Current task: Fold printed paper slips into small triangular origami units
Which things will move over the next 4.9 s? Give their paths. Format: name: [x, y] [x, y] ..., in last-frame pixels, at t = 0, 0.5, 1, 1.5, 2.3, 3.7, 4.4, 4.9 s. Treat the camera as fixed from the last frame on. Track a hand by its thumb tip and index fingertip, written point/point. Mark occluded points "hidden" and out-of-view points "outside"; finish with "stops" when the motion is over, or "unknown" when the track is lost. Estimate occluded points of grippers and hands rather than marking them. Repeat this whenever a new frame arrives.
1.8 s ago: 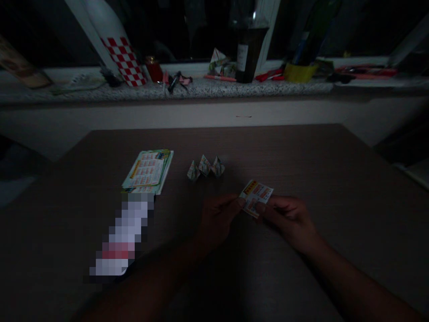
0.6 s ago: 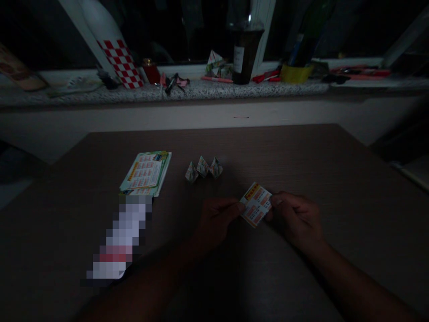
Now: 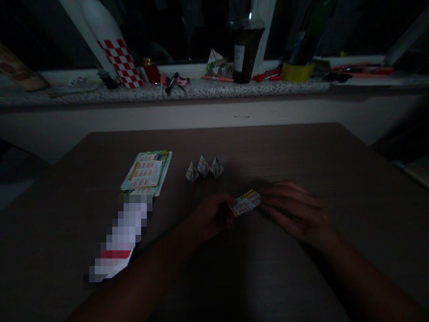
printed calendar paper slip: [245, 203] [249, 205] [251, 203] [249, 203] [245, 202] [251, 201] [254, 203] [256, 208]
left hand: [235, 200]/[235, 208] [242, 199]/[245, 193] [247, 208]/[247, 208] [249, 213]/[248, 212] [235, 197]/[234, 197] [243, 197]/[245, 197] [250, 206]/[246, 206] [247, 206]/[246, 213]
right hand: [266, 209]/[259, 203] [267, 207]/[261, 205] [263, 208]/[260, 205] [258, 217]/[250, 215] [264, 215]/[258, 212] [268, 199]/[267, 198] [254, 207]/[254, 207] [272, 196]/[272, 197]

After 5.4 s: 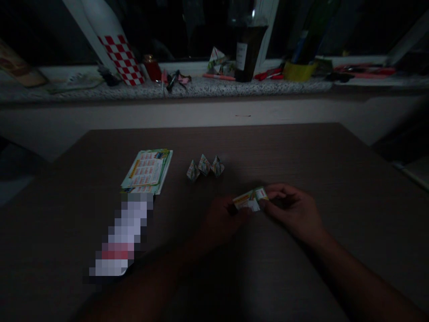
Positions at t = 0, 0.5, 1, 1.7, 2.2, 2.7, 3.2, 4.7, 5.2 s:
printed calendar paper slip: [251, 199] [249, 198] [246, 199] [252, 206] [252, 204] [256, 206] [249, 207] stops
left hand: [254, 209]/[252, 209] [255, 210]/[252, 212] [244, 195]/[240, 185] [247, 203]/[245, 204] [246, 209]/[248, 207] [253, 223]/[253, 224] [246, 227]/[250, 225] [243, 211]/[240, 210] [242, 207]/[241, 207]
right hand: [260, 201]/[261, 194] [268, 198]/[268, 185] [260, 207]/[255, 203] [262, 208]/[259, 206] [261, 210]/[258, 207] [259, 211]/[254, 205] [258, 212]/[258, 215] [253, 220]/[248, 210] [251, 219]/[248, 211]

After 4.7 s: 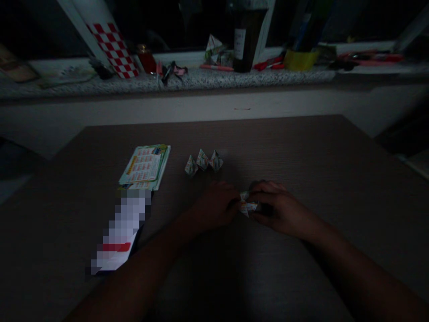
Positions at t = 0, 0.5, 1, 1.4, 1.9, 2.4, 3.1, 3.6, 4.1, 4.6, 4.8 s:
left hand: [242, 205]/[239, 205] [241, 202]/[239, 202] [240, 200]/[239, 201] [240, 201]/[238, 201] [241, 200]/[240, 198] [247, 213]/[240, 203] [244, 212]/[239, 203] [247, 213]/[240, 202] [246, 211]/[240, 202] [240, 208]/[240, 201] [237, 206]/[239, 203]

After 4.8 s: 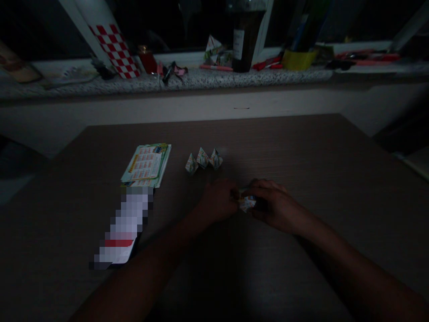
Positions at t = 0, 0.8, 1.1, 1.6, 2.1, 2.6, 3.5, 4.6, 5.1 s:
left hand: [236, 203]/[238, 199] [225, 200]/[231, 196] [242, 209]/[242, 203] [242, 203]/[242, 201] [245, 208]/[245, 208] [245, 208]/[243, 210] [244, 202]/[244, 195] [238, 205]/[243, 196] [239, 215]/[244, 196]
right hand: [252, 210]/[242, 197] [252, 215]/[241, 199] [250, 211]/[241, 204] [254, 205]/[250, 204] [252, 209]/[250, 212] [253, 213]/[250, 216] [260, 201]/[257, 202] [255, 199]/[252, 200] [252, 214]/[249, 201]

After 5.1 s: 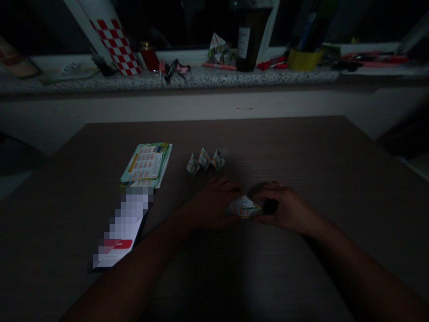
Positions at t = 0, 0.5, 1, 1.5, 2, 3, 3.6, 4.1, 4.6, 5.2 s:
left hand: [241, 219]/[247, 199] [243, 220]/[250, 200] [241, 217]/[245, 207] [239, 206]/[237, 207] [239, 203]/[236, 203] [240, 206]/[231, 204] [222, 206]/[213, 206] [240, 206]/[236, 205] [237, 207]/[235, 208] [237, 208]/[236, 200]
right hand: [255, 217]/[252, 204] [251, 220]/[244, 208] [250, 218]/[244, 210] [250, 207]/[244, 206] [246, 206]/[241, 200] [242, 207]/[240, 200] [245, 206]/[241, 199] [245, 206]/[241, 200] [258, 206]/[246, 201] [247, 209]/[237, 194]

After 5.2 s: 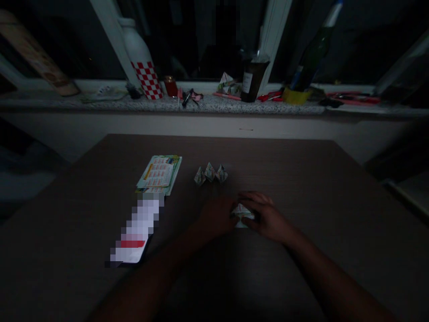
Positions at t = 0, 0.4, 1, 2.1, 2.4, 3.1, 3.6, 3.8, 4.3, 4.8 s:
printed calendar paper slip: [241, 215] [239, 214] [236, 215] [237, 220] [235, 212] [232, 218] [232, 217] [232, 219] [233, 223] [234, 222]
left hand: [237, 217]/[236, 210] [239, 211]/[236, 214] [233, 210]/[235, 212] [236, 212]/[236, 206] [234, 212]/[231, 196] [238, 216]/[234, 211] [237, 214]/[237, 212] [239, 217]/[238, 215] [241, 221]/[236, 220] [240, 219]/[235, 220]
right hand: [245, 218]/[238, 204] [242, 210]/[240, 207] [240, 209]/[238, 209] [242, 211]/[238, 212] [246, 210]/[242, 207] [244, 216]/[245, 212] [244, 215]/[240, 214] [244, 216]/[242, 220] [243, 219]/[252, 232] [249, 213]/[249, 221]

